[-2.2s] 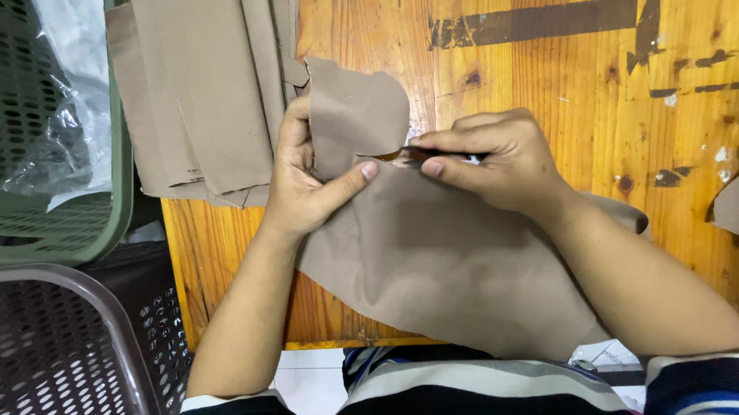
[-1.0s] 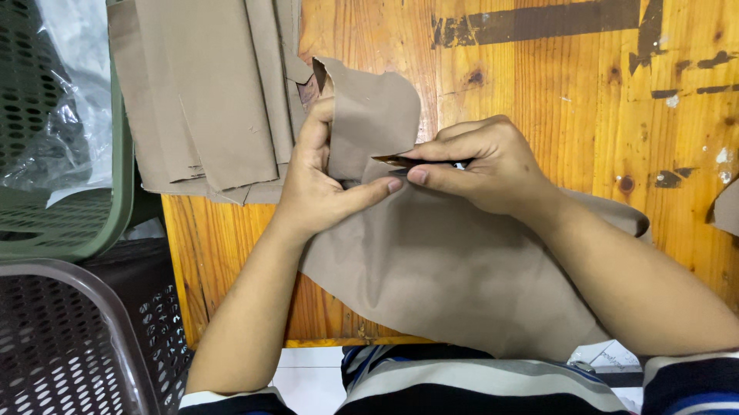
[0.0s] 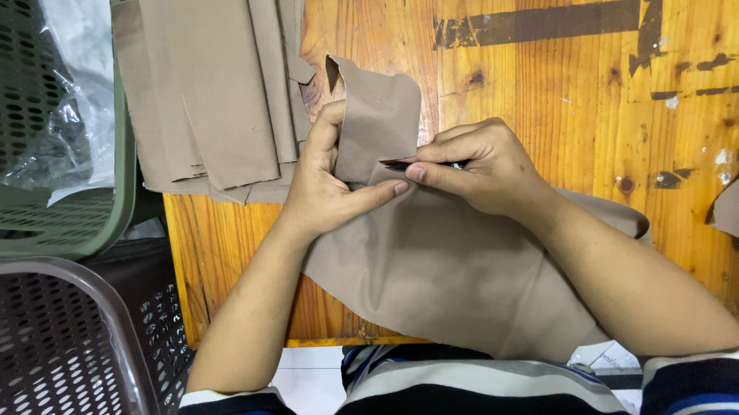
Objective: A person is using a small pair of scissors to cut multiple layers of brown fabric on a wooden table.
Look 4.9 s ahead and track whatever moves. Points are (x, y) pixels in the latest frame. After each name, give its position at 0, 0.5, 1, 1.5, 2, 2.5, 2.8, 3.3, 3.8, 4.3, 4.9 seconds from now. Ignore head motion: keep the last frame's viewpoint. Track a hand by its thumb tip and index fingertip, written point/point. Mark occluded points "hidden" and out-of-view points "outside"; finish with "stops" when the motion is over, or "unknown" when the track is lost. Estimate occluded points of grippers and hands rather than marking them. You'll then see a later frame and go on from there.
small black thread snips: (423, 165) (422, 165) (425, 163) (416, 160) (439, 160) (450, 160) (561, 131) (567, 248) (704, 114) (628, 192) (661, 232)
long brown fabric piece with curved flap: (473, 258) (473, 258) (474, 259) (474, 259) (468, 259) (471, 265) (466, 253) (468, 276) (485, 238) (405, 273) (518, 241)
left hand: (404, 180)/(371, 115) (403, 180)/(370, 112) (404, 179)/(369, 113) (403, 180)/(370, 112) (343, 119)/(333, 78) (342, 152)/(346, 109) (366, 180)/(356, 145) (353, 156)/(352, 163) (293, 195)/(299, 188) (175, 229)/(179, 221) (148, 287)/(150, 241)
right hand: (410, 172)/(403, 165) (411, 173)/(403, 164) (413, 177)/(404, 158) (417, 165)/(406, 153) (412, 173)/(412, 164) (426, 172)/(419, 163) (503, 105)/(515, 121) (538, 257)/(587, 247) (641, 166)/(709, 134) (618, 227)/(620, 212) (654, 207)/(675, 211)

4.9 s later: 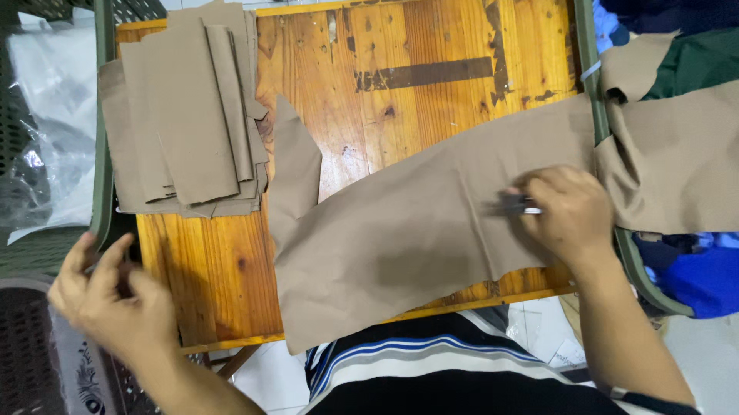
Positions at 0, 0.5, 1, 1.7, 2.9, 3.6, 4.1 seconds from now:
small black thread snips: (515, 205) (536, 216) (547, 197) (531, 256) (566, 153) (584, 143) (616, 141)
long brown fabric piece with curved flap: (427, 225) (423, 224) (413, 211) (378, 247) (380, 256) stops
left hand: (126, 278)/(129, 238) (304, 159)/(264, 127) (197, 150)/(237, 172) (252, 295)/(242, 239) (463, 178)/(456, 180) (456, 181)/(453, 188) (457, 183)/(449, 186)
right hand: (507, 187)/(522, 190) (525, 215)/(545, 211) (520, 212)/(552, 198) (507, 248)/(536, 256) (524, 154)/(558, 164) (558, 147)/(545, 145) (567, 148)/(616, 158)

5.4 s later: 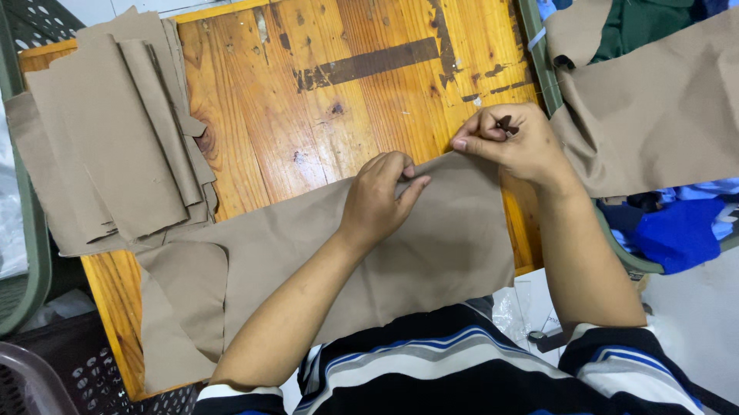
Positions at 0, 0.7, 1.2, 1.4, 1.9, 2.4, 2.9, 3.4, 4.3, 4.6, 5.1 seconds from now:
small black thread snips: (506, 126) (503, 126) (531, 123) (515, 125) (487, 146) (485, 146) (479, 148) (469, 150) (465, 143) (461, 143) (450, 151)
long brown fabric piece with curved flap: (346, 265) (350, 264) (359, 261) (361, 259) (360, 259) (357, 257) (352, 263) stops
left hand: (426, 179)/(409, 177) (446, 167)/(439, 142) (459, 144)/(466, 139) (452, 141)/(459, 136) (449, 138)/(456, 133) (448, 138)/(455, 134) (422, 121)/(430, 120) (421, 141)/(420, 112) (418, 132)/(414, 109) (410, 146)/(414, 144) (407, 139)/(396, 142)
right hand: (453, 148)/(501, 152) (450, 143)/(498, 154) (502, 130)/(514, 125) (504, 131)/(508, 118) (477, 152)/(478, 137) (472, 151)/(475, 137) (466, 154)/(470, 136) (457, 156)/(459, 140) (452, 150)/(456, 138) (444, 156)/(452, 131) (436, 160)/(439, 139)

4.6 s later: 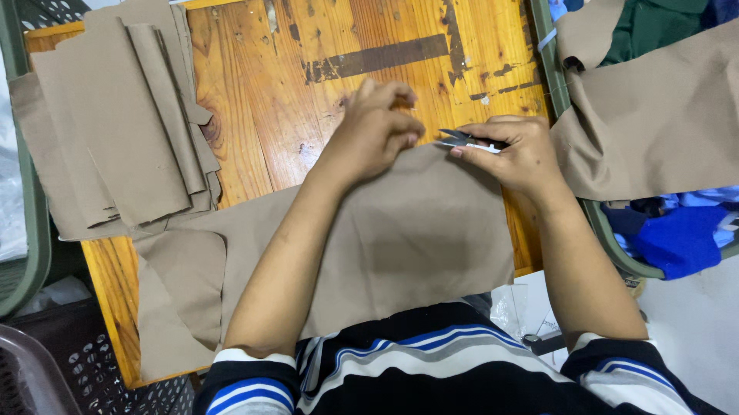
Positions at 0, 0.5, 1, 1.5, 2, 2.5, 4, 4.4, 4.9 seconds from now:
small black thread snips: (468, 141) (456, 148) (462, 144) (461, 144) (450, 148) (449, 146) (447, 145) (446, 145) (455, 138)
left hand: (417, 142)/(420, 140) (413, 135)/(402, 138) (418, 156)/(416, 144) (415, 141)/(417, 142) (413, 133)/(419, 133) (413, 133)/(417, 133) (412, 129)/(414, 132) (412, 129)/(412, 132) (391, 124)/(402, 121)
right hand: (450, 152)/(459, 128) (442, 157)/(445, 136) (444, 155)/(445, 143) (447, 157)/(453, 125) (439, 152)/(440, 139) (439, 150)/(438, 135) (437, 146)/(439, 136) (436, 148)/(439, 138) (441, 144)/(450, 128)

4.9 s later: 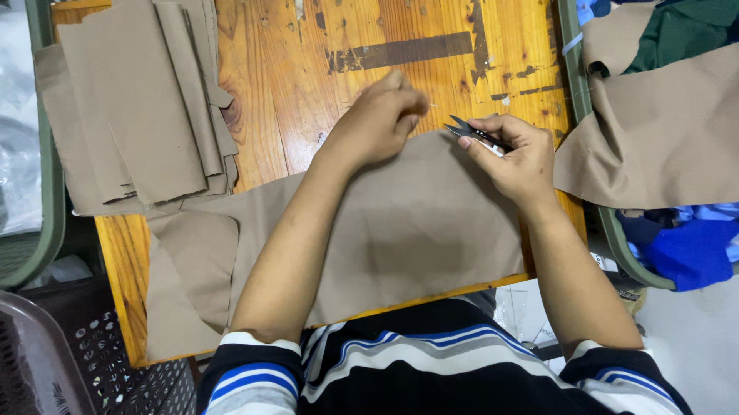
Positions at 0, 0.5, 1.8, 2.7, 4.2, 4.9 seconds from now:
small black thread snips: (477, 135) (457, 139) (465, 139) (459, 143) (450, 146) (437, 151)
left hand: (413, 117)/(424, 115) (413, 141)/(408, 138) (420, 129)/(424, 127) (420, 125)/(425, 126) (407, 135)/(414, 130) (398, 139)/(411, 123)
right hand: (462, 140)/(472, 125) (431, 147)/(443, 113) (451, 142)/(454, 125) (448, 143)/(454, 132) (440, 148)/(449, 135) (427, 152)/(434, 141)

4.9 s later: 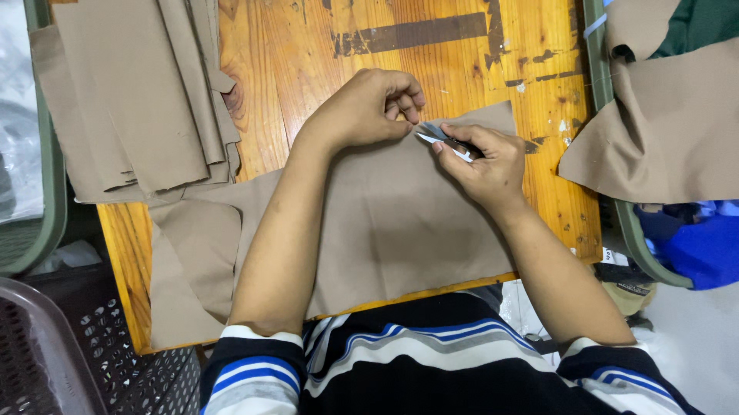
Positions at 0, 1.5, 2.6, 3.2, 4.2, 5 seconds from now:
small black thread snips: (447, 141) (457, 136) (451, 119) (438, 134) (445, 130) (422, 142)
left hand: (407, 127)/(420, 111) (406, 88)/(402, 101) (394, 128)/(389, 128) (395, 116)/(383, 123) (387, 137)/(390, 134) (383, 120)/(377, 132)
right hand: (437, 142)/(445, 130) (447, 131)/(450, 125) (434, 114)/(445, 102) (428, 134)/(437, 125) (433, 128)/(443, 121) (412, 142)/(422, 133)

